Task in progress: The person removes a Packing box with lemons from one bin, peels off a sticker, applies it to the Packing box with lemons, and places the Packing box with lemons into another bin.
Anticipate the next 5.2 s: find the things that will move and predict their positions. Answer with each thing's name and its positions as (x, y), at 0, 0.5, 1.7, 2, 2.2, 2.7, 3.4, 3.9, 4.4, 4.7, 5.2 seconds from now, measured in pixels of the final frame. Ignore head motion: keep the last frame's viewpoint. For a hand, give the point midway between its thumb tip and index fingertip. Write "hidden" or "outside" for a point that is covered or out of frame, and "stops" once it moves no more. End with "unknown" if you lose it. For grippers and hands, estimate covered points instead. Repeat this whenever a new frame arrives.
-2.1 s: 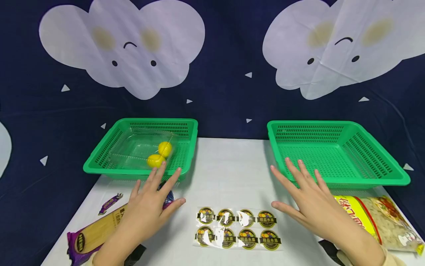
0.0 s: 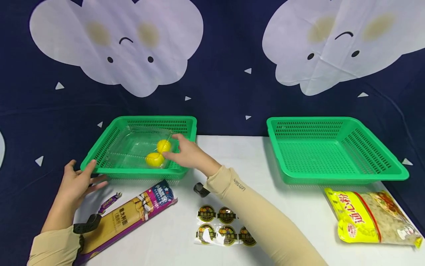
clear plastic box with two lemons: (140, 147) (140, 147) (139, 147) (140, 147) (139, 147) (137, 148) (135, 148) (136, 144) (146, 138) (155, 135) (159, 134)
left hand: (81, 160) (95, 160) (93, 160) (94, 161) (93, 161) (93, 161) (93, 162) (93, 162) (90, 159) stops
right hand: (168, 144) (168, 140) (165, 146) (160, 150) (159, 150) (157, 151) (157, 151) (160, 148) (178, 136) (188, 134) (194, 133)

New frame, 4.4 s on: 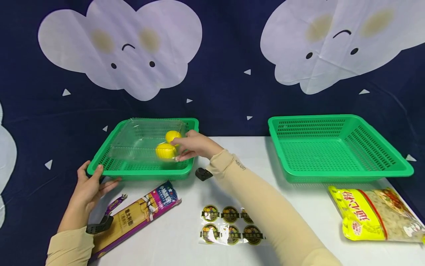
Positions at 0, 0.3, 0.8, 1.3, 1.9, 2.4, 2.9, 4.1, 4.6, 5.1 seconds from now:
clear plastic box with two lemons: (149, 140) (158, 137) (162, 136) (182, 130) (214, 132) (230, 135) (232, 144) (232, 153) stops
right hand: (180, 137) (190, 135) (196, 135) (218, 129) (248, 131) (260, 133) (260, 140) (259, 145) stops

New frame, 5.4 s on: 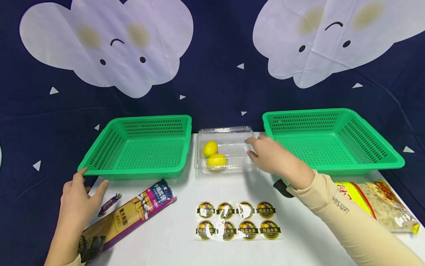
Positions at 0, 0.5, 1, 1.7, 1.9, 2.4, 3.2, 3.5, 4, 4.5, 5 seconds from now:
left hand: (95, 174) (175, 212) (195, 222) (199, 221) (199, 222) (199, 218) stops
right hand: (246, 148) (222, 201) (216, 210) (216, 217) (215, 215) (205, 205) stops

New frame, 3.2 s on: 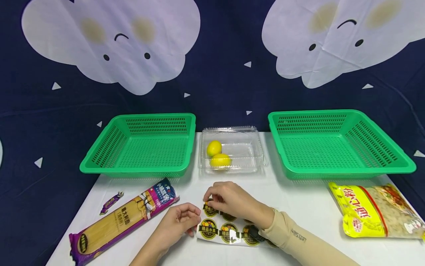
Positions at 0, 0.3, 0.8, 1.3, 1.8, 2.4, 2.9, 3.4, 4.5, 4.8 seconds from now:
round black and gold sticker: (211, 209) (211, 210) (211, 209) (211, 209) (211, 208) (210, 207) (213, 201) (216, 200) (218, 197) (219, 197)
left hand: (202, 217) (202, 217) (202, 220) (200, 219) (200, 219) (200, 220) (200, 222) (200, 223) (210, 200) (212, 199)
right hand: (208, 203) (207, 204) (207, 203) (207, 202) (208, 203) (210, 200) (215, 195) (218, 194) stops

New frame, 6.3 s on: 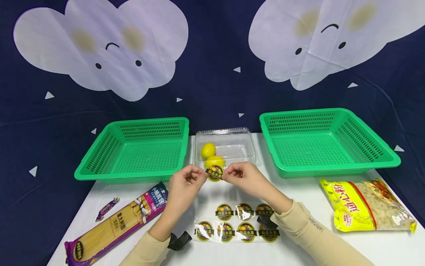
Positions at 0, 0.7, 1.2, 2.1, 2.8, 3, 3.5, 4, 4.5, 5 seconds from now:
round black and gold sticker: (214, 174) (222, 159) (224, 145) stops
left hand: (207, 175) (215, 162) (216, 148) stops
right hand: (224, 180) (232, 162) (234, 147) (233, 144) (234, 146) (234, 146) (235, 146) (230, 145) (230, 147) (231, 150)

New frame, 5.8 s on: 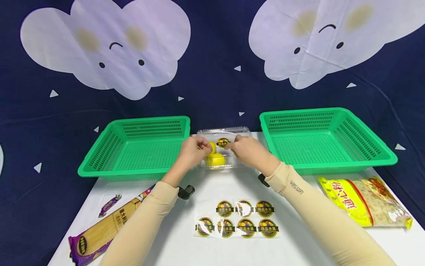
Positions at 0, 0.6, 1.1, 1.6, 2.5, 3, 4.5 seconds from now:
round black and gold sticker: (224, 143) (224, 143) (225, 142) (225, 142) (226, 141) (227, 140) (228, 135)
left hand: (211, 150) (209, 164) (213, 169) (205, 169) (204, 161) (207, 160) (205, 156)
right hand: (230, 149) (254, 148) (317, 151) (350, 167) (349, 167) (341, 167) (342, 168)

